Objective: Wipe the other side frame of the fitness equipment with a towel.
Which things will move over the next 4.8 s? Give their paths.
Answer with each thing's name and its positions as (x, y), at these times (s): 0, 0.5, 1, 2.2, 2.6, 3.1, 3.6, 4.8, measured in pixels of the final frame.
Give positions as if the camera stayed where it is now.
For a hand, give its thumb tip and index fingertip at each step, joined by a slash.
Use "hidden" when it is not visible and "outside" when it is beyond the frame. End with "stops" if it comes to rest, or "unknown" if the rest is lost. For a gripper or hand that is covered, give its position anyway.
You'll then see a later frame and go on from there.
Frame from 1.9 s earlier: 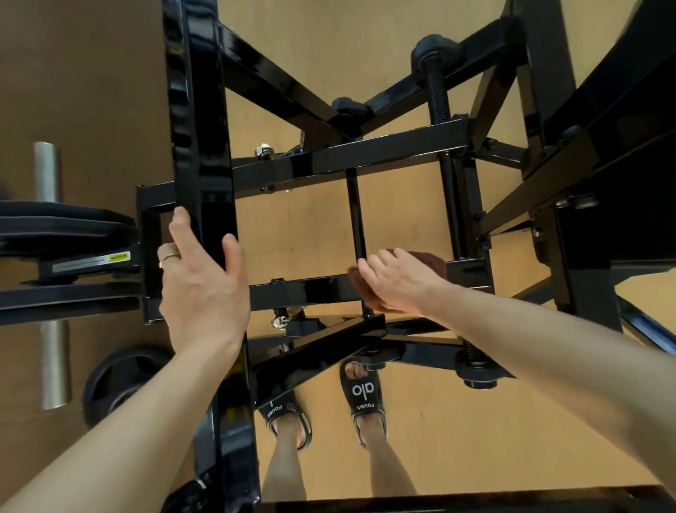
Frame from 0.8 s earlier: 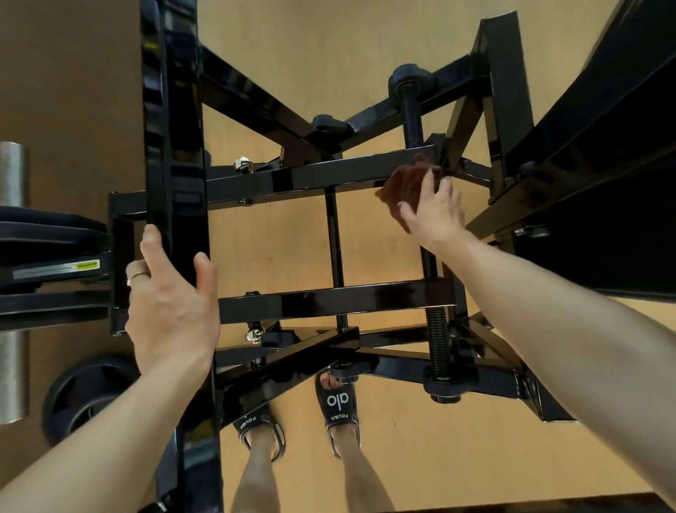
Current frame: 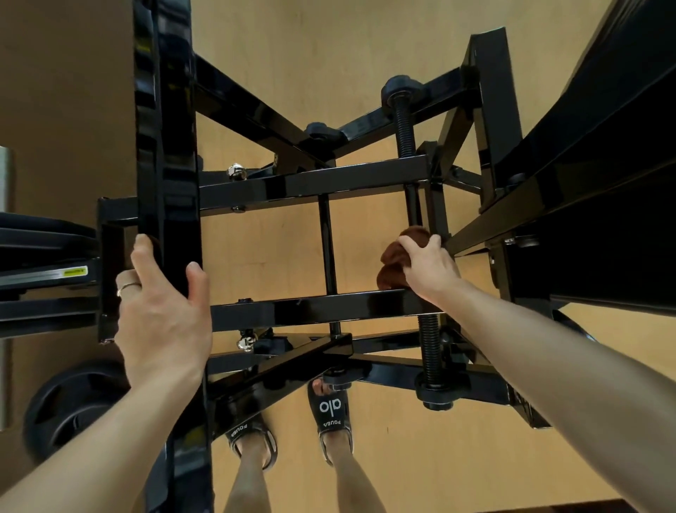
brown towel: (402, 259) (403, 244) (333, 236) (316, 235) (321, 276) (298, 290) outside outside
left hand: (195, 260)/(149, 236) (191, 264)/(146, 240) (190, 263)/(143, 237) (199, 270)/(153, 234) (199, 268)/(151, 235) (176, 300)/(123, 248) outside outside
right hand: (404, 263)/(402, 235) (402, 250)/(402, 225) (335, 230)/(335, 209) (310, 220)/(321, 220) (308, 278)/(317, 269) (290, 270)/(293, 242) outside outside/(85, 382)

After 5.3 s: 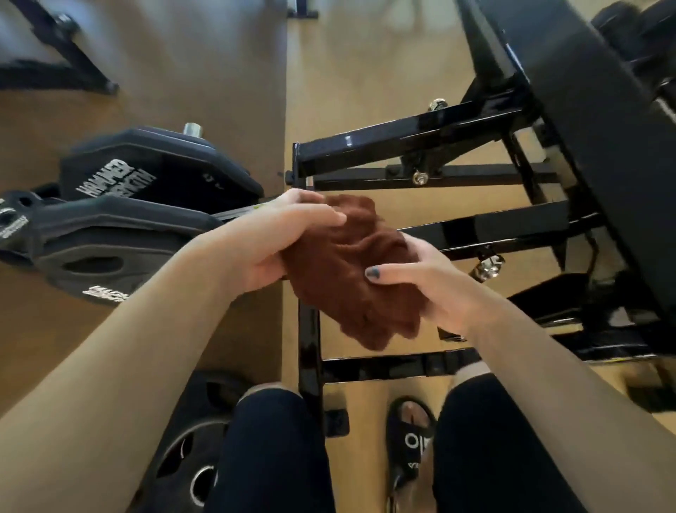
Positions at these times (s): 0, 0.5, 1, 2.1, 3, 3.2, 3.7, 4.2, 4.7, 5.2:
brown towel: (351, 270) (364, 289) (354, 299) (352, 294) (376, 327) (375, 340) (342, 339) (497, 218) (429, 234) (432, 239)
left hand: (350, 223)/(336, 203) (368, 242)/(355, 212) (336, 283)/(333, 282) (345, 245)/(345, 270) (372, 287)/(359, 232) (372, 371)/(388, 284) (349, 339)/(363, 323) (335, 272)/(316, 223) (310, 277)/(306, 240) (307, 278)/(305, 240)
right hand: (365, 278)/(361, 245) (404, 279)/(402, 214) (403, 266)/(405, 213) (360, 272)/(356, 278) (383, 320)/(401, 263) (370, 338)/(389, 265) (346, 345)/(361, 307) (476, 230)/(516, 198) (385, 243)/(401, 214) (413, 242)/(421, 231)

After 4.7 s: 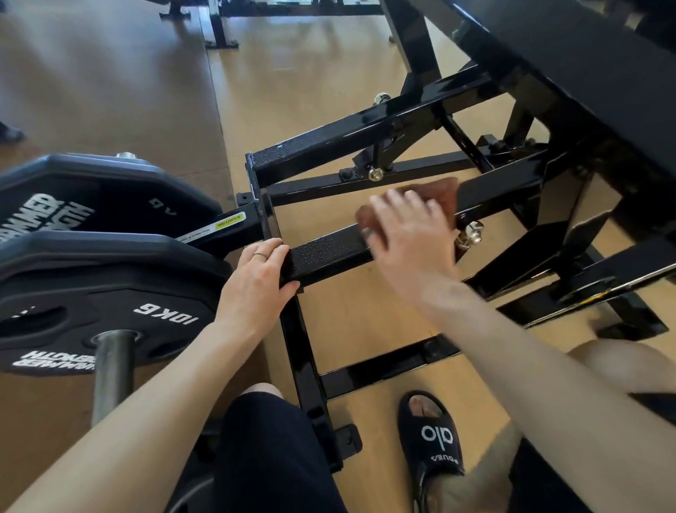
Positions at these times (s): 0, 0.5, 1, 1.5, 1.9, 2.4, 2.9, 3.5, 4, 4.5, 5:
brown towel: (409, 212) (412, 218) (290, 253) (291, 261) (264, 224) (232, 195) (240, 199) (244, 168) (245, 152) (361, 112) (277, 151)
left hand: (295, 284)/(283, 246) (292, 285)/(282, 246) (208, 290)/(183, 224) (205, 279)/(164, 240) (205, 274)/(164, 240) (216, 279)/(179, 242) (214, 264)/(178, 243) (232, 184)/(236, 195) (230, 178)/(238, 197) stops
right hand: (368, 230)/(376, 199) (395, 223)/(398, 212) (260, 284)/(263, 256) (291, 311)/(270, 278) (244, 241)/(241, 216) (220, 228)/(222, 219) (220, 210)/(221, 197) (230, 169)/(231, 157) (232, 144)/(239, 133) (351, 110)/(358, 96) (261, 152)/(269, 145)

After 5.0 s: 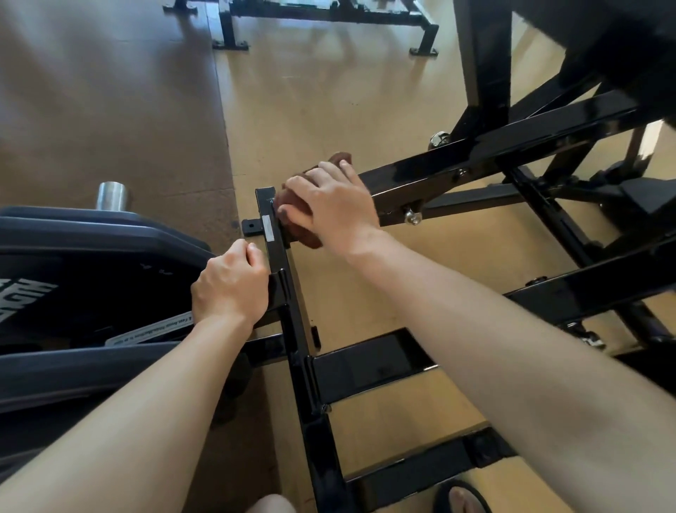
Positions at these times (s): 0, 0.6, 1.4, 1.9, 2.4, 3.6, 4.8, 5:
brown towel: (308, 201) (364, 175) (305, 194) (286, 228) (299, 333) (436, 441) (310, 400) (316, 423)
left hand: (248, 238)/(253, 260) (247, 240)/(253, 263) (247, 238)/(254, 263) (248, 244)/(251, 264) (275, 298)/(266, 276) outside/(321, 505) (326, 511)/(327, 508) (327, 511)/(322, 502)
right hand: (288, 203)/(298, 191) (332, 180)/(341, 181) (276, 199)/(286, 197) (258, 241)/(265, 232) (273, 349)/(283, 318) (438, 464)/(438, 440) (299, 434)/(296, 417) (303, 458)/(300, 437)

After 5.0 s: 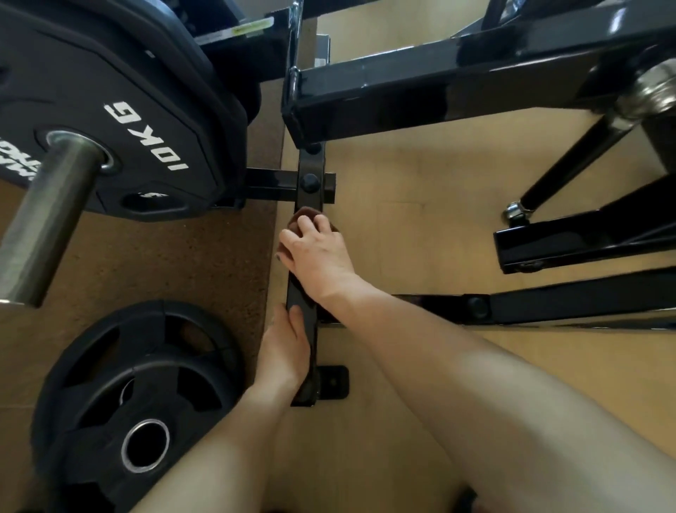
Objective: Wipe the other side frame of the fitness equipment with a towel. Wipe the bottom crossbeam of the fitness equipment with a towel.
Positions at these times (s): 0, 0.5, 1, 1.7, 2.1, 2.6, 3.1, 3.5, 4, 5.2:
brown towel: (305, 230) (300, 434) hidden hidden hidden hidden hidden hidden hidden hidden
left hand: (294, 303)/(294, 306) (252, 363)/(244, 318) unknown
right hand: (283, 253)/(287, 240) (266, 327)/(274, 355) unknown

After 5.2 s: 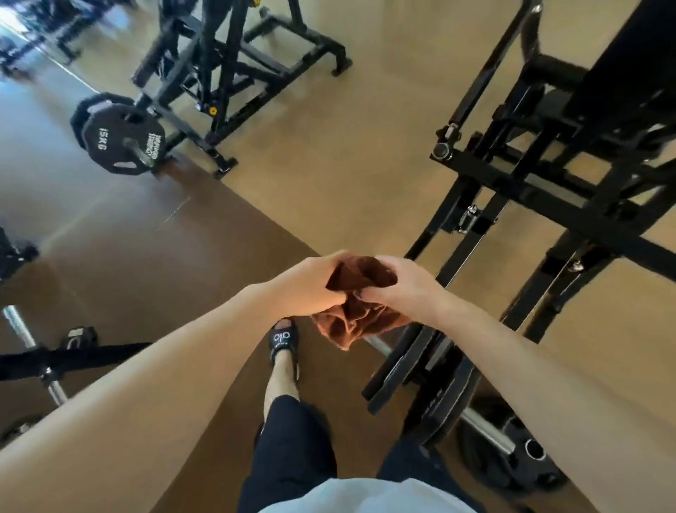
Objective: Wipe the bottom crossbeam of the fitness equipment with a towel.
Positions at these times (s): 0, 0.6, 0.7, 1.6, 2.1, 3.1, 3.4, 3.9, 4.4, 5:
brown towel: (357, 301) (307, 165) (314, 154) (392, 142) (387, 236) (423, 290) (415, 284) (443, 301) (440, 300) (401, 275)
left hand: (344, 292)/(358, 262) (303, 158)/(314, 150) (311, 147)/(322, 136) (395, 137)/(405, 138) (394, 228)/(407, 234) (397, 265)/(409, 269) stops
right hand: (355, 291)/(355, 272) (304, 163)/(318, 155) (312, 153)/(326, 147) (393, 143)/(407, 135) (390, 237)/(397, 241) (419, 277)/(431, 288) (408, 272)/(418, 281) (434, 293)/(444, 296) (435, 291)/(445, 297) (394, 267)/(401, 277)

